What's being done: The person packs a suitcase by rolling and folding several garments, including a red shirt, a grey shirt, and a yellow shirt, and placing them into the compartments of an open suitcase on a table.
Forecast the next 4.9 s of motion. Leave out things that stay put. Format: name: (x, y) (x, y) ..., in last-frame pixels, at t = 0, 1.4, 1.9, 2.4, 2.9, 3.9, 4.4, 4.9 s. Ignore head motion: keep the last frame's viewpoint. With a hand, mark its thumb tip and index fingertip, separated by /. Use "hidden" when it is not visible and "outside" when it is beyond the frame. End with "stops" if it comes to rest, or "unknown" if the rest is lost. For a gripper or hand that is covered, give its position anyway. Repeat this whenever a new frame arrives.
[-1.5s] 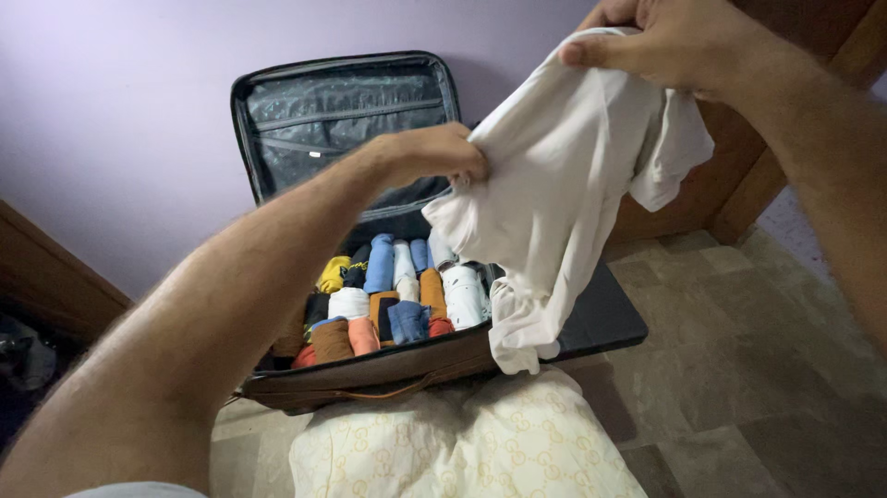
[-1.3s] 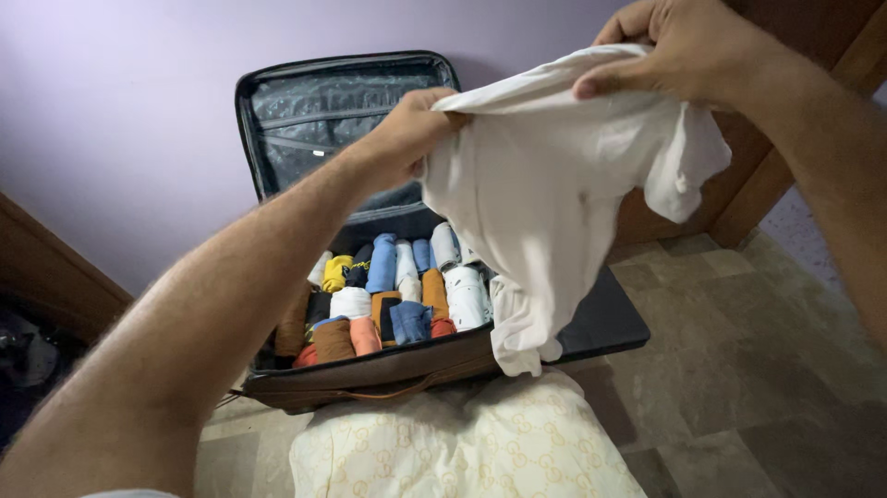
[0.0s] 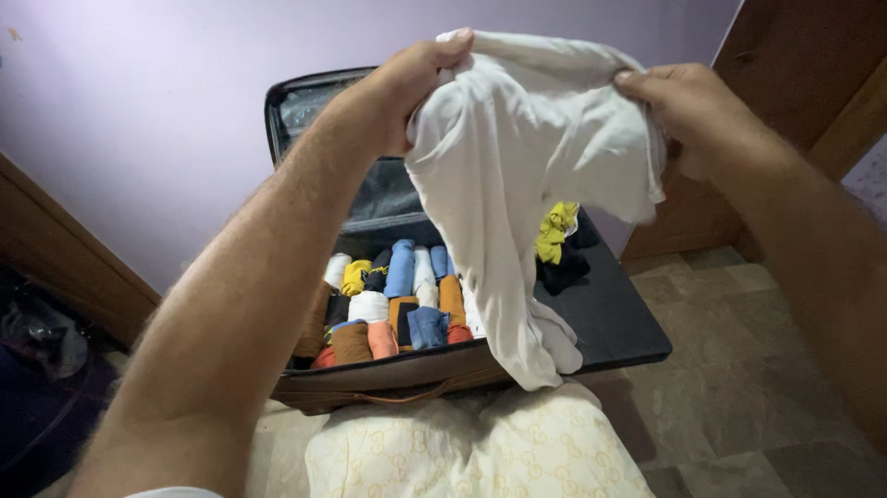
white shirt: (506, 173) (691, 153) (725, 200) (679, 209) (722, 91) (614, 307) stops
left hand: (460, 34)/(482, 80) (644, 25)/(629, 49) unknown
right hand: (621, 78)/(611, 103) (712, 34)/(716, 38) (747, 72)/(742, 77) (759, 87)/(747, 91) (823, 58)/(807, 43) (643, 335)/(652, 322) (631, 375)/(624, 339) (637, 366)/(633, 343)

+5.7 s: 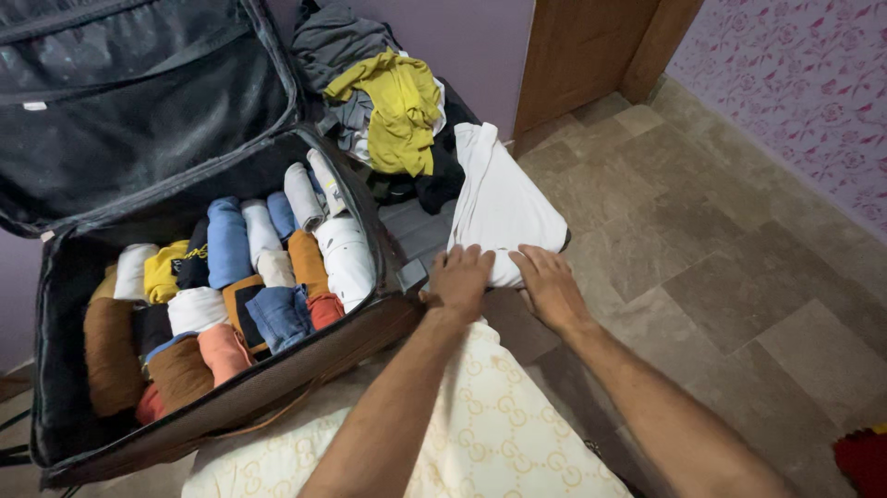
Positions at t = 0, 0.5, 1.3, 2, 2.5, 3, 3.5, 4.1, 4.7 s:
white shirt: (502, 214) (508, 207) (508, 214) (499, 215) (503, 209) (499, 224) (498, 221) (485, 217) (481, 218)
left hand: (482, 285)/(492, 254) (479, 239)/(475, 231) (458, 241)/(465, 232) (444, 239)/(442, 231) (466, 234)/(466, 213) (454, 240)/(461, 221) (469, 206)/(468, 194) (462, 223)/(466, 206) (472, 212)/(454, 200)
right hand: (521, 293)/(513, 253) (511, 274)/(513, 249) (485, 272)/(493, 249) (503, 246)/(509, 235) (494, 263)/(498, 228) (504, 246)/(511, 232) (488, 266)/(495, 228) (488, 223)/(496, 208) (470, 242)/(483, 190)

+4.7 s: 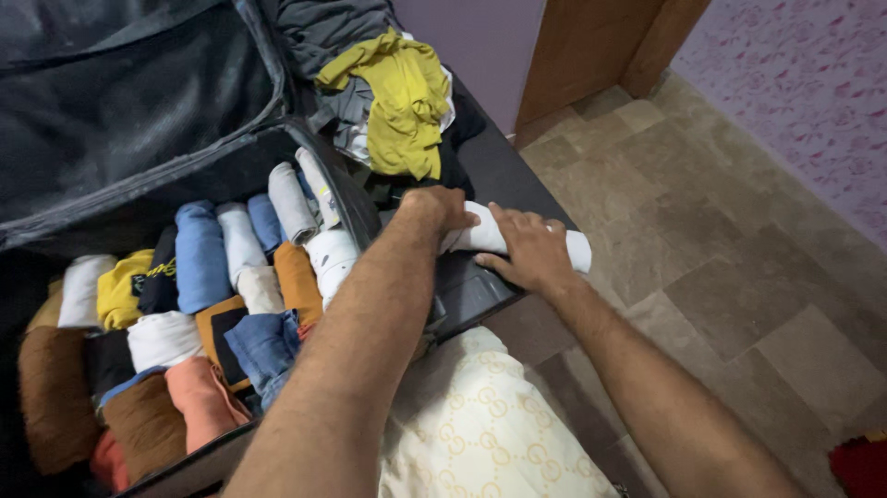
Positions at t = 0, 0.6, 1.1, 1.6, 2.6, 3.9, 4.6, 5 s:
white shirt: (488, 232) (486, 235) (493, 242) (410, 225) (4, 299) (63, 292) (69, 301) (74, 304)
left hand: (477, 225)/(456, 209) (466, 194)/(455, 186) (462, 237)/(437, 246) (399, 190)/(389, 150) (4, 278)/outside (132, 296)/(40, 282) (142, 265)/(80, 235) (147, 273)/(84, 237)
right hand: (477, 260)/(493, 203) (478, 260)/(490, 207) (484, 244)/(501, 226) (407, 171)/(402, 157) (196, 374)/(277, 349) (202, 360)/(287, 335) (210, 342)/(294, 327) (210, 346)/(297, 323)

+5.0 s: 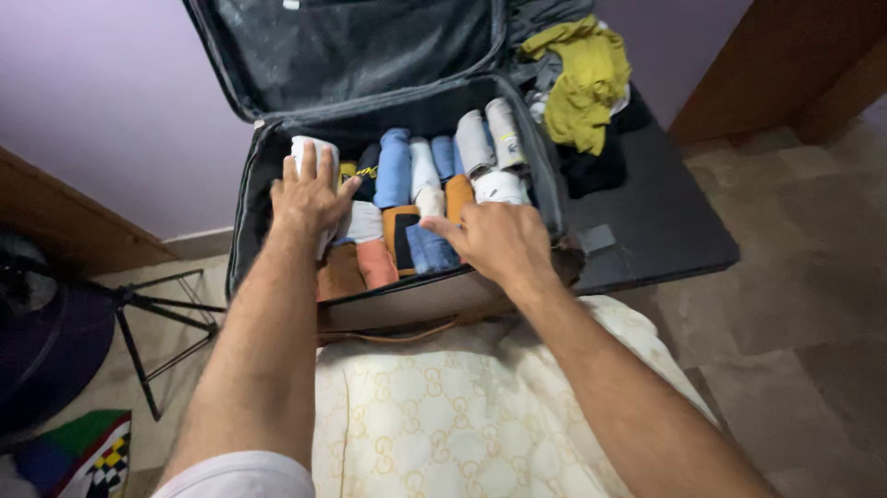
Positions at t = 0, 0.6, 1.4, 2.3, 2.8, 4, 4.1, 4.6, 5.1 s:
yellow shirt: (585, 80) (585, 80) (585, 80) (585, 80) (578, 71) (582, 50) (584, 42) (673, 12) (845, 276)
left hand: (359, 179)/(325, 144) (548, 132)/(537, 115) (616, 171)/(585, 164) (591, 157)/(581, 157) (590, 163)/(579, 160) (582, 159)/(569, 157) (581, 161)/(571, 156) (582, 41)/(526, 3) (516, 96)/(538, 52)
right hand: (423, 224)/(475, 234) (526, 174)/(546, 124) (521, 197)/(537, 182) (642, 45)/(646, 29) (616, 45)/(620, 51) (628, 16)/(624, 16) (633, 2)/outside outside outside

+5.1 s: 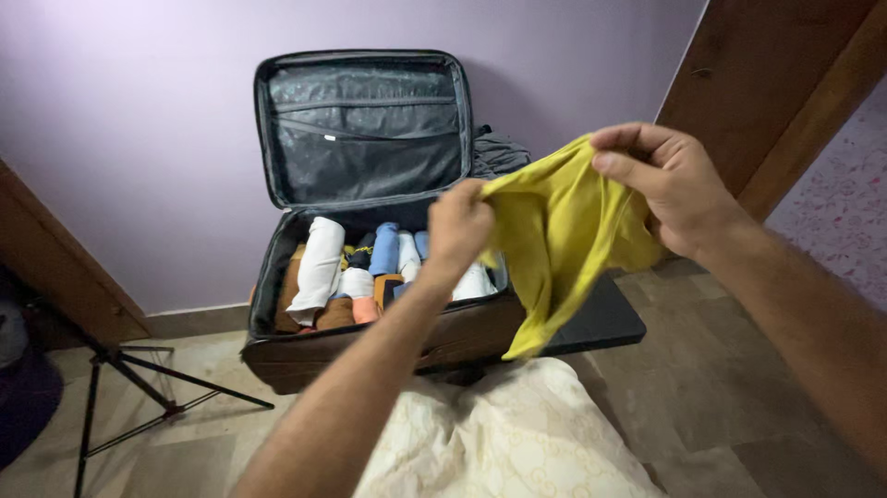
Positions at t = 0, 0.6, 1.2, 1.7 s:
yellow shirt: (568, 235) (472, 272) (474, 344) (483, 389)
left hand: (481, 206)/(494, 184) (377, 188)/(377, 193) (393, 234)/(409, 264) (485, 280)/(488, 302)
right hand: (603, 155)/(593, 146) (576, 229)/(577, 239) (552, 249)/(541, 253) (496, 307)/(478, 301)

